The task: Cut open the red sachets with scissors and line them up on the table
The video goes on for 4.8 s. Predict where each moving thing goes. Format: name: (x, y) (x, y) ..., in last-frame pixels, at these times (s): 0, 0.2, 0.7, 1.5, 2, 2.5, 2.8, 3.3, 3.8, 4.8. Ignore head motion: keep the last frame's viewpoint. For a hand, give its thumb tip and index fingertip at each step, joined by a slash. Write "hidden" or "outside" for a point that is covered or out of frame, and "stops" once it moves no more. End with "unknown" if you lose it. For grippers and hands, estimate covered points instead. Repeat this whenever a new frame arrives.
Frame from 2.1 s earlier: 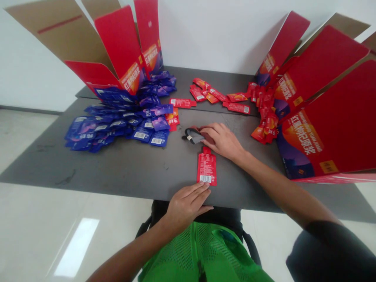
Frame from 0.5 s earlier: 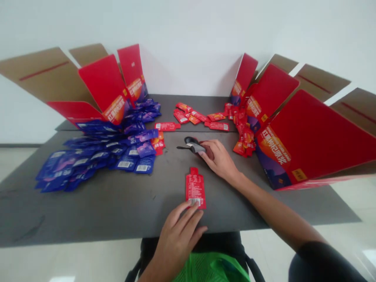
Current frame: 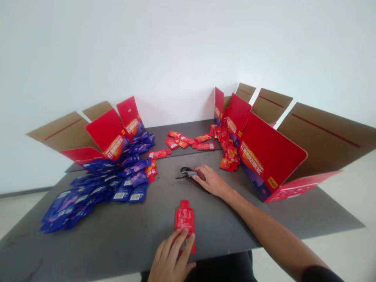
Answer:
maroon and gray cloth with black loop: (193, 173) (193, 174) (190, 181) (214, 188) (213, 188) (183, 202) (184, 201) (184, 201) (201, 178) (181, 188)
red sachet: (185, 225) (186, 228) (166, 184) (238, 156) (238, 162) stops
red sachet: (151, 170) (151, 170) (151, 170) (151, 170) (151, 170) (151, 170) (151, 170) (154, 168) (181, 200) (186, 209)
left hand: (195, 259)/(193, 237) (179, 257)/(189, 243) (156, 189)/(153, 183) (236, 162)/(238, 161) (235, 167)/(236, 164) (166, 169)/(165, 168) (155, 175)/(152, 169) (165, 178)/(161, 173) (189, 231)/(185, 210) (202, 270)/(190, 225)
right hand: (194, 177)/(193, 172) (194, 178)/(194, 173) (191, 185)/(192, 178) (185, 196)/(185, 186) (186, 198)/(184, 186) (188, 207)/(186, 198) (190, 206)/(185, 199) (190, 205)/(185, 199) (203, 182)/(200, 179) (185, 194)/(183, 187)

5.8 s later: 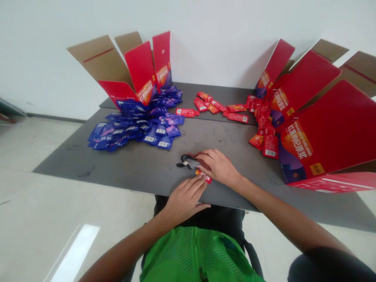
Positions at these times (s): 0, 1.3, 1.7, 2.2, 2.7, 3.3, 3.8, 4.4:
maroon and gray cloth with black loop: (193, 162) (203, 148) (190, 168) (209, 141) (199, 153) (222, 137) (225, 138) (228, 138)
red sachet: (204, 175) (207, 168) (208, 167) (208, 166) (206, 171) (207, 170) (208, 182) (209, 176)
left hand: (212, 207)/(207, 184) (211, 206)/(207, 184) (211, 206)/(206, 184) (211, 206)/(207, 184) (211, 207)/(208, 184) (201, 201)/(203, 187) (202, 201)/(202, 198) (200, 184)/(193, 177)
right hand: (197, 167)/(195, 159) (206, 153)/(205, 145) (193, 171)/(191, 162) (210, 146)/(210, 139) (203, 158)/(202, 150) (225, 141)/(223, 136) (226, 140)/(224, 137) (229, 140)/(226, 139)

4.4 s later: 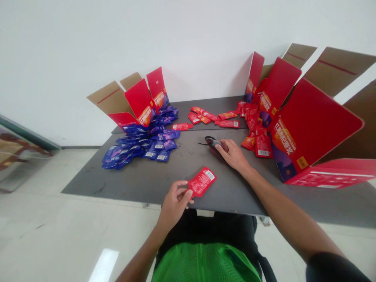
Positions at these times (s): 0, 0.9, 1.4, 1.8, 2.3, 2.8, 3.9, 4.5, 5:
maroon and gray cloth with black loop: (217, 144) (200, 165) (190, 174) (182, 185) (181, 180) (186, 170) (190, 170) (217, 149) (217, 152)
red sachet: (201, 182) (204, 185) (201, 190) (213, 175) (198, 193) (202, 188) (202, 189) (205, 184) (200, 192)
left hand: (192, 190)/(188, 185) (198, 218)/(204, 208) (196, 216)/(203, 209) (197, 216)/(203, 209) (197, 216)/(203, 209) (197, 216)/(203, 208) (198, 217)/(203, 208) (196, 209)/(201, 197) (190, 206)/(195, 203)
right hand: (216, 146)/(217, 145) (203, 169)/(203, 163) (195, 179)/(194, 171) (188, 185)/(186, 176) (189, 182)/(186, 172) (191, 174)/(189, 165) (194, 175)/(192, 166) (217, 153)/(217, 147) (217, 155)/(218, 151)

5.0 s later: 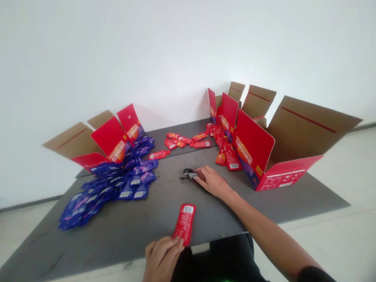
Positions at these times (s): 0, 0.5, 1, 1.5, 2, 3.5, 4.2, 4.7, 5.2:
maroon and gray cloth with black loop: (194, 175) (194, 179) (194, 184) (197, 191) (186, 190) (193, 178) (200, 172) (194, 171) (174, 195)
red sachet: (184, 224) (203, 158) (223, 137) (231, 155) stops
red sachet: (159, 155) (159, 155) (159, 155) (159, 155) (159, 155) (171, 164) (184, 207) (182, 210) (180, 213)
left hand: (175, 247)/(180, 241) (193, 147)/(188, 154) (230, 139)/(220, 143) (231, 143)/(227, 143) (174, 161)/(174, 160) (169, 160)/(172, 157) (187, 203)/(185, 189) (186, 249)/(185, 229) (186, 247)/(186, 233)

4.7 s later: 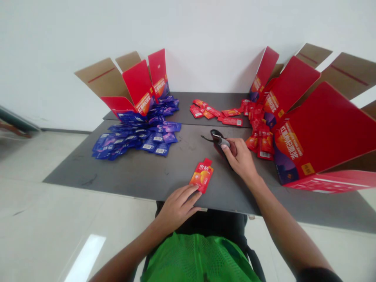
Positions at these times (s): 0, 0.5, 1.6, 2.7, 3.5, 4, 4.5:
maroon and gray cloth with black loop: (225, 146) (195, 162) (185, 177) (213, 136) (223, 141) (221, 143) (189, 180)
red sachet: (201, 177) (199, 179) (201, 185) (201, 175) (200, 179) (202, 182) (198, 192)
left hand: (200, 208)/(201, 193) (200, 207)/(200, 196) (199, 207)/(200, 197) (205, 209)/(203, 189) (186, 180)/(188, 179) (189, 188)/(182, 197) (193, 209)/(198, 198)
right hand: (223, 147)/(223, 142) (198, 165)/(196, 158) (189, 181)/(186, 173) (215, 142)/(215, 134) (222, 143)/(222, 140) (221, 144)/(221, 141) (194, 181)/(193, 172)

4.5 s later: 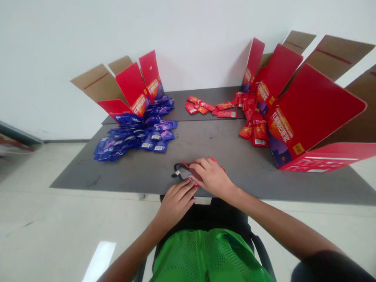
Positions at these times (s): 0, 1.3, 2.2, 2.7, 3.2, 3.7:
maroon and gray cloth with black loop: (188, 172) (188, 165) (211, 144) (237, 155) (238, 159) (238, 160)
red sachet: (197, 182) (196, 178) (203, 172) (202, 178) (223, 137) (258, 128)
left hand: (194, 199)/(198, 188) (193, 196)/(198, 189) (193, 196)/(198, 189) (197, 194)/(201, 184) (215, 146)/(221, 139) (260, 129)/(260, 130)
right hand: (192, 172)/(191, 164) (190, 170)/(188, 162) (212, 149)/(212, 142) (236, 158)/(236, 151) (240, 162)/(239, 155) (238, 163)/(239, 156)

